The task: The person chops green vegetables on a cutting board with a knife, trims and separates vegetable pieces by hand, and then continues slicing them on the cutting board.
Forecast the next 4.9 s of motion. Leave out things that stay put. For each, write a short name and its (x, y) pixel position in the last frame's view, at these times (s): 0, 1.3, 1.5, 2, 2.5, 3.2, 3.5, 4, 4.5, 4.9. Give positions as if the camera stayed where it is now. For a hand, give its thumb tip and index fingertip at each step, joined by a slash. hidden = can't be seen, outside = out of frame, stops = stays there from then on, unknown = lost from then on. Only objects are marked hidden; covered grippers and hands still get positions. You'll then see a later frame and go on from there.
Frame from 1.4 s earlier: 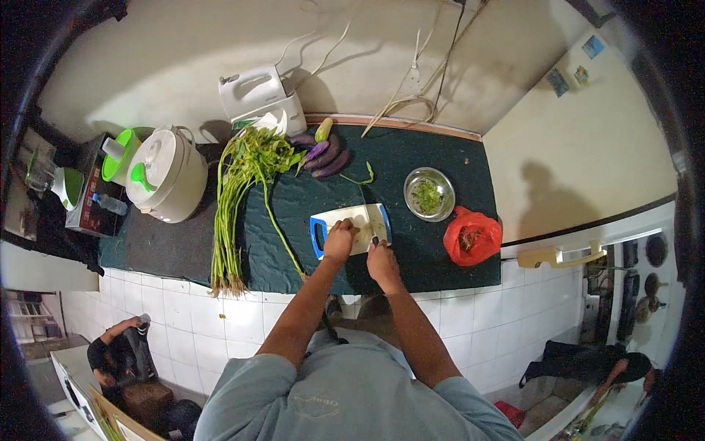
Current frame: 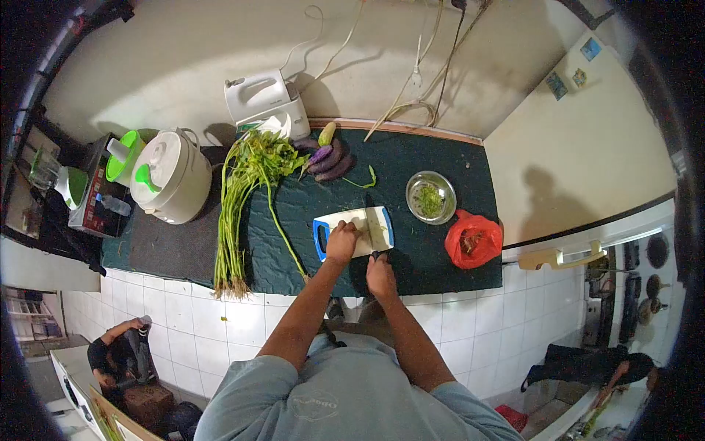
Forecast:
left hand: (353, 238)/(358, 233) (353, 236)/(353, 235) (351, 235)/(353, 235) (350, 237)/(353, 236) (348, 236)/(346, 232) (350, 235)/(349, 233) (349, 241)/(348, 238) stops

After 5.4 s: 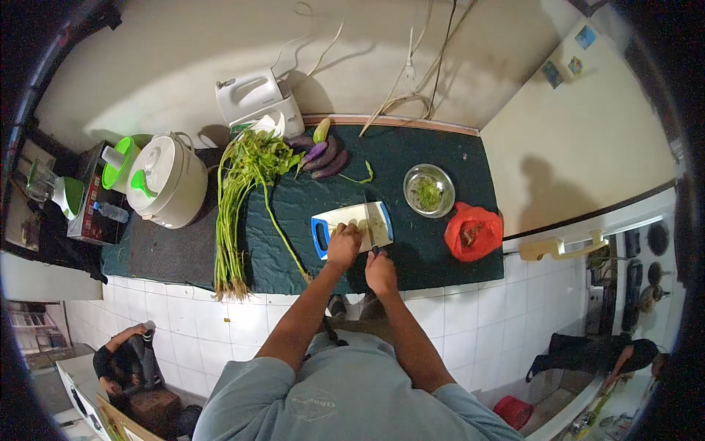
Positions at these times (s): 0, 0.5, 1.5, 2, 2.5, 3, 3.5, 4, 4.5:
small green vegetable stem piece: (363, 230) (361, 230) (361, 231) (344, 229) hidden hidden hidden (363, 227) (361, 227)
left hand: (359, 241)/(361, 234) (359, 239)/(356, 238) (358, 240)/(356, 237) (348, 248)/(352, 241) (344, 228)/(344, 223) (352, 225)/(350, 217) (356, 225)/(354, 220) (357, 235)/(359, 229) (354, 234)/(360, 230)

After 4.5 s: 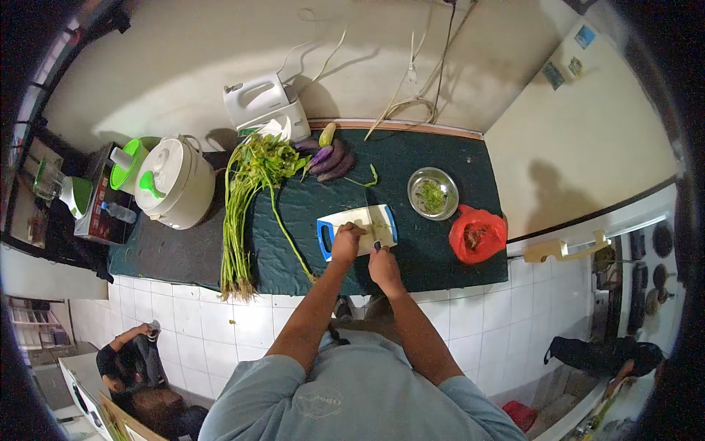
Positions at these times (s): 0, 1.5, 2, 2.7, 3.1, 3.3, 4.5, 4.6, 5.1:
kitchen knife with black handle: (371, 220) (364, 223) (363, 231) (360, 227) (359, 232) (357, 225) (356, 232) (354, 232) (369, 228)
small green vegetable stem piece: (366, 229) (360, 233) (356, 232) (354, 233) (353, 234) (352, 233) (349, 233) (348, 231) (363, 227)
left hand: (359, 236)/(365, 232) (349, 245)/(355, 237) (347, 243)/(354, 237) (349, 243)/(354, 239) (345, 245)/(353, 240) (343, 244)/(351, 239) (345, 239)/(345, 238) (345, 240)/(345, 239) (358, 233)/(354, 234)
right hand: (373, 249)/(381, 251) (370, 250)/(378, 254) (367, 257)/(376, 261) (364, 257)/(373, 261) (363, 261)/(373, 264) (361, 250)/(370, 254) (359, 259)/(366, 266) (359, 259)/(367, 263) (373, 256)/(383, 261)

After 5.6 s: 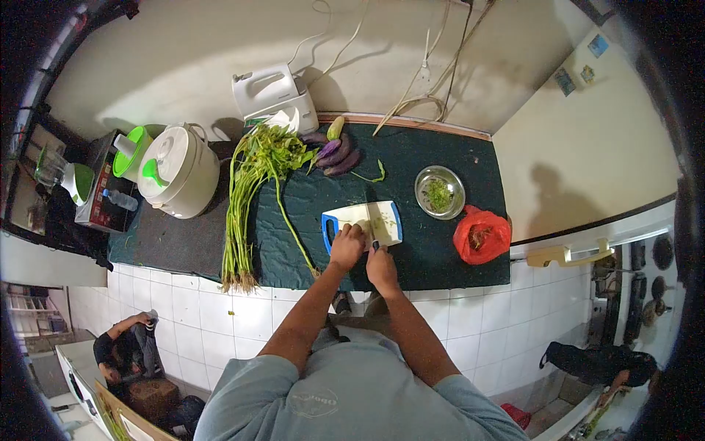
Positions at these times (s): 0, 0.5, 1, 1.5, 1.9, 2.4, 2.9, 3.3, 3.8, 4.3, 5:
left hand: (363, 244)/(363, 238) (362, 241)/(360, 237) (361, 242)/(360, 238) (353, 242)/(355, 236) (335, 222)/(333, 216) (358, 230)/(357, 227) (352, 233)/(356, 226) (351, 238)/(357, 232) (348, 232)/(351, 228) (349, 234)/(350, 232) (347, 243)/(350, 238)

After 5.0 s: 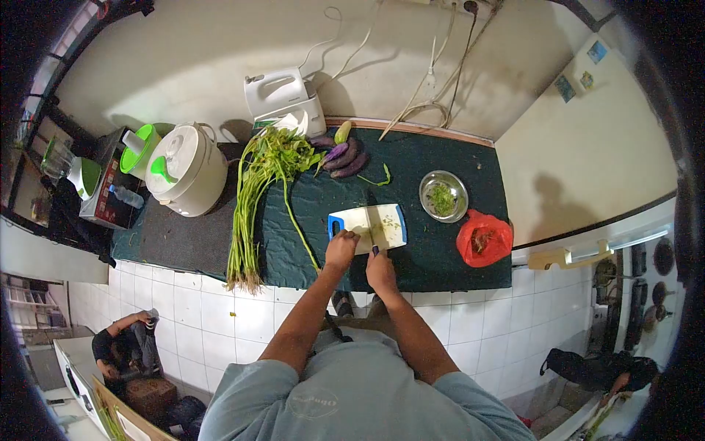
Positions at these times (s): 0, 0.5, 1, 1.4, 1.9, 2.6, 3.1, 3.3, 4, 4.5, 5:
kitchen knife with black handle: (369, 225) (368, 218) (365, 217) (363, 217) (362, 224) (361, 224) (358, 220) (357, 224) (356, 220) (355, 228) (353, 221)

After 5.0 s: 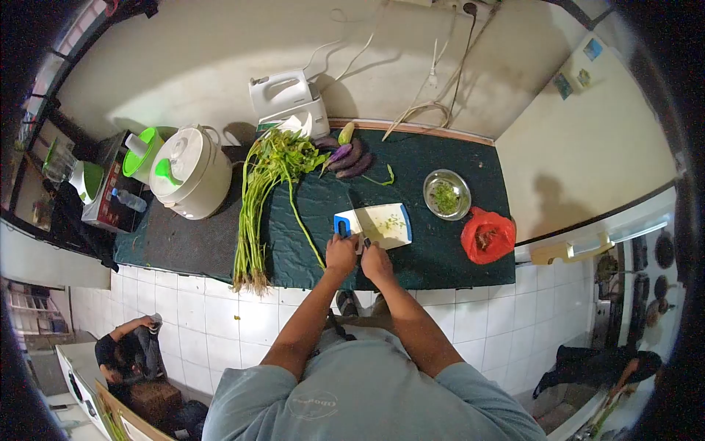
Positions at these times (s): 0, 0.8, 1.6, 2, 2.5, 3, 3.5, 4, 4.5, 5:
kitchen knife with black handle: (359, 220) (356, 221) (384, 218) (410, 242) (419, 232) (415, 235) (422, 227) (423, 240) (425, 197) (459, 200)
white cutting board with blue handle: (372, 227) (372, 227) (372, 227) (372, 227) (372, 227) (372, 227) (372, 231) (367, 230) (414, 199) (425, 199)
left hand: (354, 248)/(355, 245) (354, 247)/(356, 243) (382, 236)/(394, 223) (382, 225)/(396, 214) (394, 246)/(419, 229) (381, 230)/(383, 224) (346, 241)/(332, 231) (347, 244)/(348, 235) (397, 209)/(397, 201) (416, 208)/(417, 195)
right hand: (366, 248)/(374, 249) (369, 250)/(373, 249) (401, 255)/(409, 252) (424, 267)/(430, 262) (425, 256)/(424, 265) (423, 259)/(427, 267) (432, 251)/(440, 256) (440, 258)/(447, 264) (440, 227)/(448, 231) (465, 224)/(468, 233)

